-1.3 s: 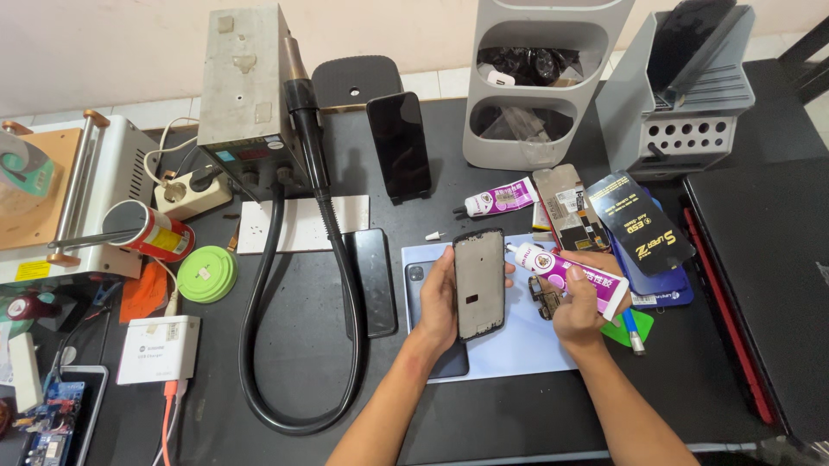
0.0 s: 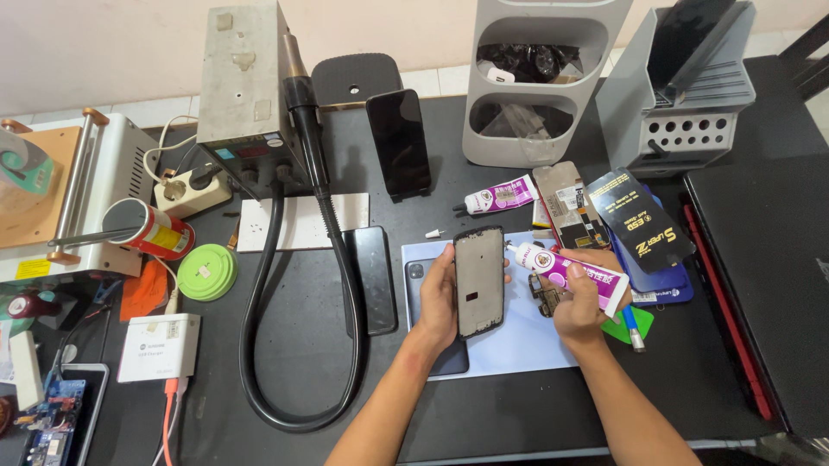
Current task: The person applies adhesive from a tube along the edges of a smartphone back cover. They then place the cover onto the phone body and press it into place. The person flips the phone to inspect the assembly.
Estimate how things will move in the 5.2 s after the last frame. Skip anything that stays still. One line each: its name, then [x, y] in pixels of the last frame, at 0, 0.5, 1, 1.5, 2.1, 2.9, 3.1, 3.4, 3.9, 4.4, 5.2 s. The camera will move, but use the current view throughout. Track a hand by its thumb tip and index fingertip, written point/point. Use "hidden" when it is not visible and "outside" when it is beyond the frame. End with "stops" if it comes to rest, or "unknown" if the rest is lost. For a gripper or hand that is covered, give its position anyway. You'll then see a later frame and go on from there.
gray smartphone cover with black rim: [479, 282] [478, 281] [477, 282] [476, 281] [470, 279] [472, 282] [472, 280] [462, 265] [460, 248] [465, 263] [476, 267]
purple and white adhesive tube: [571, 273] [569, 272] [567, 275] [565, 275] [560, 273] [565, 250] [561, 225] [575, 234] [568, 229] [555, 257] [566, 256]
left hand: [448, 245]/[498, 245] [448, 245]/[498, 245] [446, 243]/[498, 245] [443, 240]/[496, 243] [436, 238]/[487, 242] [435, 241]/[486, 242] [436, 238]/[488, 242] [426, 224]/[480, 230] [428, 208]/[479, 215] [432, 221]/[482, 224] [443, 226]/[492, 228]
right hand: [578, 265]/[568, 254] [574, 266]/[567, 255] [574, 268]/[565, 256] [570, 264]/[562, 256] [566, 262]/[558, 253] [572, 242]/[561, 234] [571, 221]/[556, 205] [564, 232]/[568, 215] [567, 226]/[562, 207] [540, 256]/[546, 238] [554, 253]/[557, 235]

